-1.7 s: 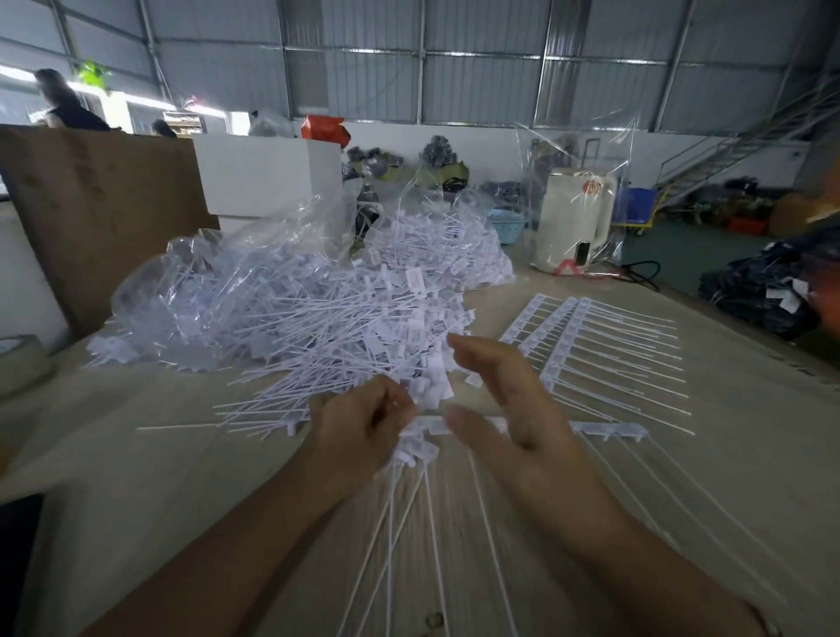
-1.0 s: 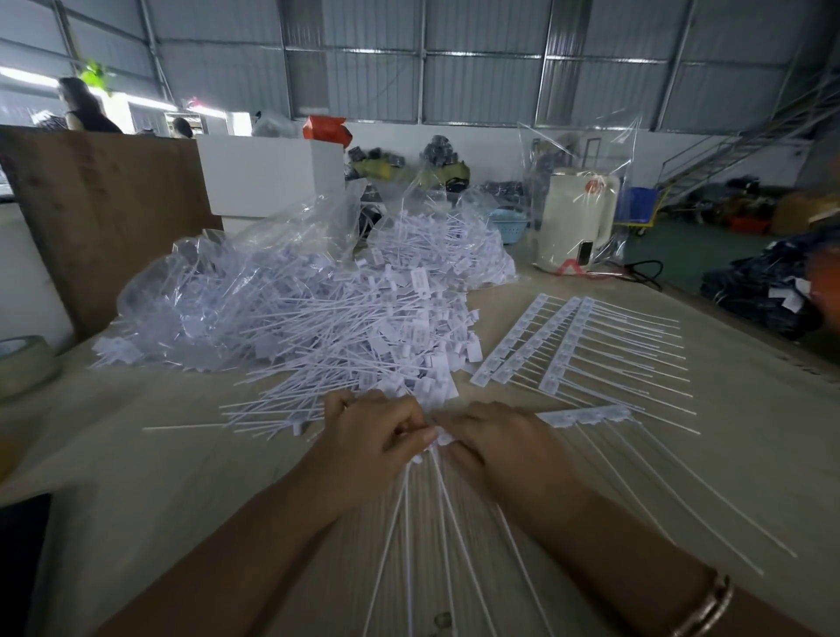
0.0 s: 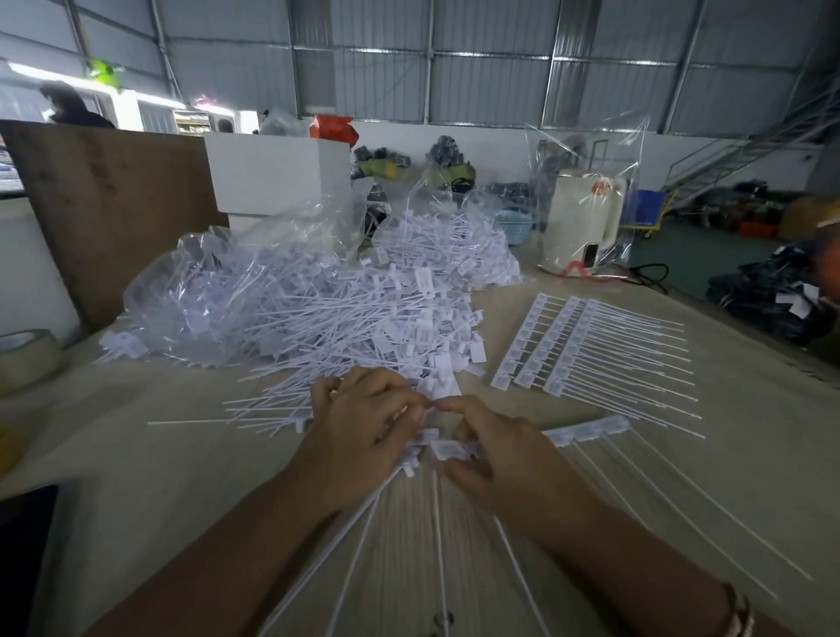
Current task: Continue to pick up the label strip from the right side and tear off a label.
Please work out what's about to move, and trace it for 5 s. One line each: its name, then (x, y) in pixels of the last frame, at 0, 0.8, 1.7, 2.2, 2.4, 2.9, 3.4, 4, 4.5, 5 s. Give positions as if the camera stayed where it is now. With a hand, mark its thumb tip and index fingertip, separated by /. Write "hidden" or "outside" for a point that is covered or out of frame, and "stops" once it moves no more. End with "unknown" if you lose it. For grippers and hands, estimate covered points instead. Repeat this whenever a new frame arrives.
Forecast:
white plastic label strip: (535, 440) (534, 445) (526, 452) (517, 443) (508, 444) (555, 423) (484, 442) (503, 450) (483, 454) (472, 446)
left hand: (421, 406)/(431, 418) (439, 434)/(429, 448) (449, 423)/(433, 440) (438, 431)/(420, 439) (442, 432)/(419, 435) (393, 403)/(385, 431) (438, 429)/(416, 440) (442, 435)/(419, 444) (445, 423)/(430, 449) (450, 442)/(427, 449)
right hand: (432, 452)/(425, 406) (461, 427)/(452, 459) (421, 463)/(434, 427) (451, 441)/(448, 432) (451, 435)/(448, 451) (508, 390)/(497, 400) (449, 454)/(456, 437) (463, 430)/(468, 479) (427, 466)/(438, 424) (448, 450)/(449, 450)

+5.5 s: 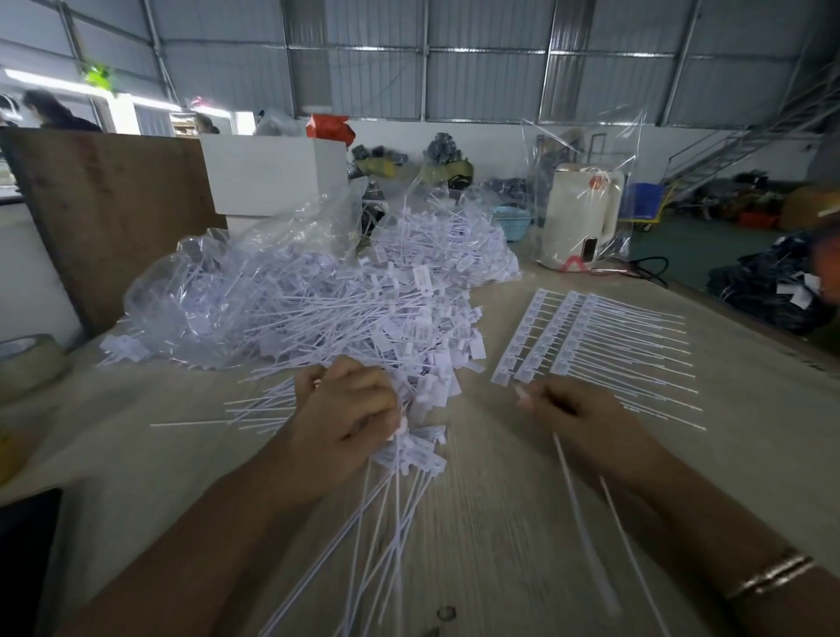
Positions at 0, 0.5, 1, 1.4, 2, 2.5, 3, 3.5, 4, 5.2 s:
white plastic label strip: (551, 414) (461, 430) (483, 440) hidden hidden hidden hidden hidden hidden hidden
white plastic label strip: (572, 343) (572, 343) (572, 343) (572, 343) (572, 343) (572, 343) (572, 343) (572, 339) (619, 297) (555, 419)
bunch of white label ties: (413, 456) (413, 456) (413, 456) (413, 456) (409, 459) (375, 214) (374, 288) hidden hidden hidden
left hand: (398, 408)/(388, 426) (441, 427)/(427, 433) (441, 418)/(427, 436) (428, 393)/(408, 386) (428, 488)/(391, 462) (377, 236)/(351, 234) (410, 317)/(375, 266) (506, 483)/(512, 487) (509, 471)/(517, 470) (421, 430)/(412, 463)
right hand: (516, 392)/(511, 411) (453, 451)/(454, 431) (472, 419)/(464, 458) (445, 408)/(457, 415) (456, 421)/(445, 478) (549, 356)/(508, 399) (556, 353)/(517, 393) (567, 360)/(542, 353) (613, 280)/(575, 257) (433, 437)/(439, 421)

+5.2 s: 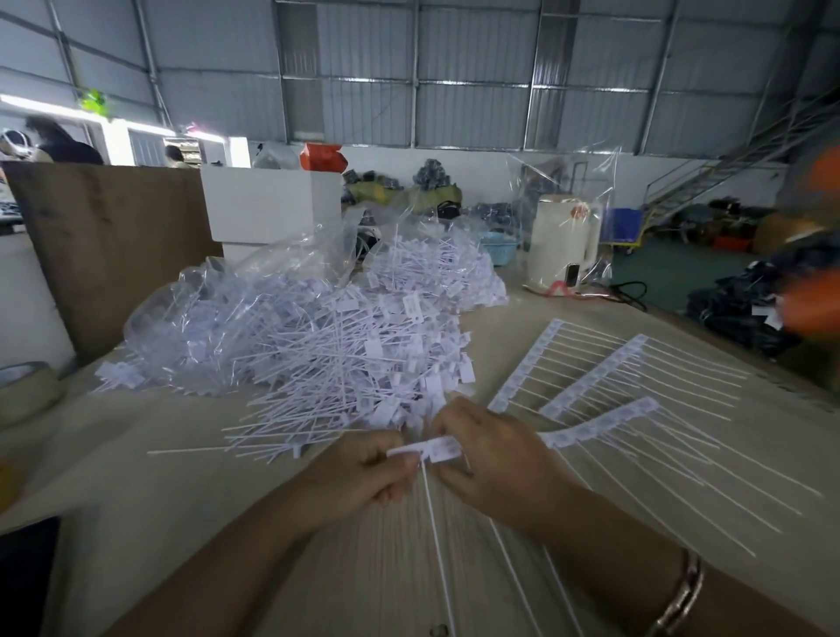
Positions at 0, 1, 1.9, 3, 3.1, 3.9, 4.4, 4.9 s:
white plastic label strip: (541, 440) (558, 449) (600, 451) (609, 450) (575, 449) (538, 446) (543, 443) (520, 448)
left hand: (417, 452)/(410, 484) (453, 454)/(426, 469) (421, 457)/(409, 474) (411, 442)/(404, 462) (418, 435)/(420, 435) (443, 442)/(419, 456) (432, 440)/(431, 432) (441, 448)/(410, 466)
right hand: (429, 459)/(434, 443) (414, 477)/(420, 433) (474, 426)/(467, 421) (495, 407)/(483, 408) (459, 445)/(451, 431) (452, 442)/(460, 457) (442, 454)/(447, 439) (444, 463)/(444, 450)

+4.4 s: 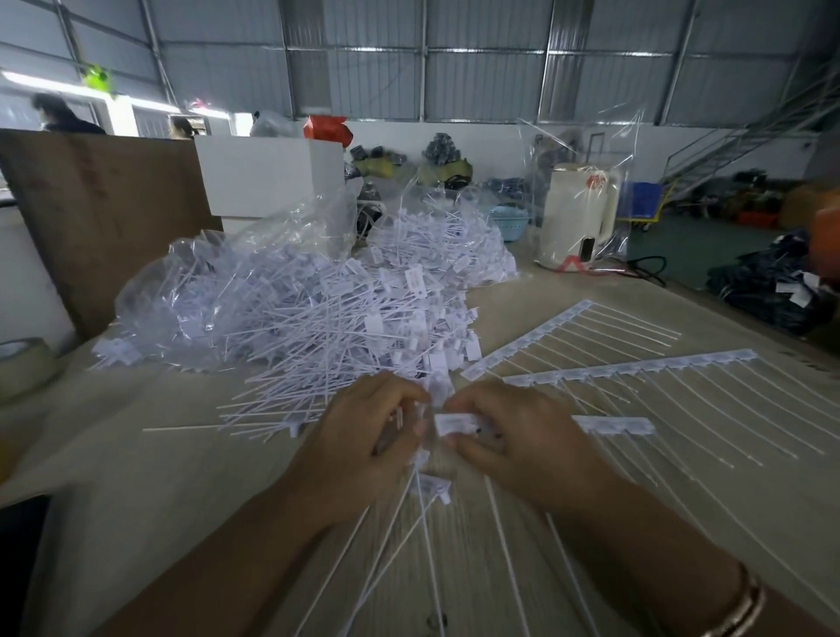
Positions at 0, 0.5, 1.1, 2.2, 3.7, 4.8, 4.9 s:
white plastic label strip: (549, 426) (522, 431) (578, 421) (533, 423) (505, 430) (506, 430) (548, 397)
left hand: (428, 421)/(428, 413) (437, 430)/(405, 448) (413, 419)/(405, 429) (417, 411)/(405, 438) (422, 404)/(406, 436) (427, 409)/(406, 433) (410, 404)/(392, 434)
right hand: (439, 436)/(445, 420) (442, 445)/(443, 431) (490, 404)/(485, 402) (473, 395)/(464, 412) (456, 411)/(457, 431) (462, 407)/(461, 428) (515, 369)/(510, 386)

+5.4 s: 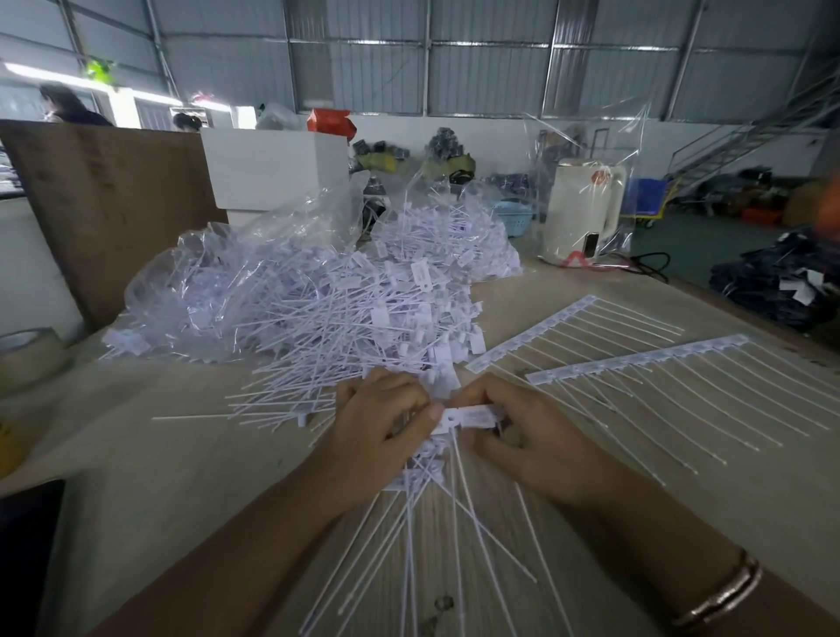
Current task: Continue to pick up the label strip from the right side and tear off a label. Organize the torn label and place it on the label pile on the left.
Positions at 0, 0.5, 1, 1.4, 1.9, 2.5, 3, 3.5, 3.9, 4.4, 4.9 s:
white plastic label strip: (466, 418) (501, 418) hidden hidden hidden hidden hidden hidden hidden hidden hidden
white plastic label strip: (639, 359) (639, 359) (639, 359) (639, 359) (639, 359) (639, 359) (644, 358) (661, 316) (597, 363) (602, 435) (625, 426)
bunch of white label ties: (416, 466) (416, 466) (416, 466) (420, 455) (444, 371) (356, 263) hidden hidden hidden hidden hidden
left hand: (440, 406)/(422, 429) (433, 400)/(420, 420) (416, 365)/(389, 405) (471, 499)/(367, 499) (418, 409)/(416, 418) (366, 271)/(325, 270) (494, 442)/(487, 432) (480, 439)/(484, 435) (419, 367)/(443, 393) (443, 425)/(421, 436) (447, 454)/(438, 457)
right hand: (452, 430)/(450, 414) (481, 392)/(470, 413) (474, 372)/(461, 402) (450, 476)/(456, 512) (566, 358)/(535, 356) (546, 378)/(516, 380) (590, 358)/(562, 340) (576, 309)/(565, 292) (468, 369)/(451, 360) (449, 426)/(439, 417) (453, 436)/(452, 407)

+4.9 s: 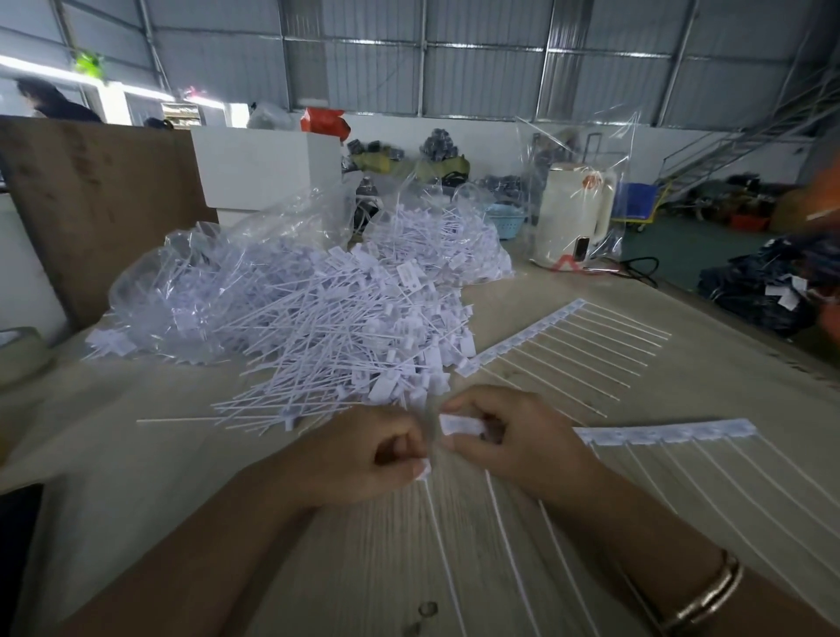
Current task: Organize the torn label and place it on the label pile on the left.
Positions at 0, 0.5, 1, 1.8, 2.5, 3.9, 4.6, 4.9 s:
white plastic label strip: (604, 435) (579, 439) (576, 439) (569, 435) (610, 419) (563, 438) (604, 427) (549, 440)
left hand: (431, 459)/(422, 462) (434, 431)/(417, 456) (430, 418)/(414, 442) (438, 423)/(419, 441) (422, 416)/(405, 436) (429, 416)/(409, 431) (399, 406)/(386, 430) (422, 397)/(417, 405)
right hand: (437, 441)/(437, 412) (450, 452)/(452, 436) (453, 412)/(462, 447) (434, 442)/(442, 412) (510, 358)/(499, 373) (449, 408)/(436, 446) (522, 368)/(497, 362) (428, 436)/(431, 360)

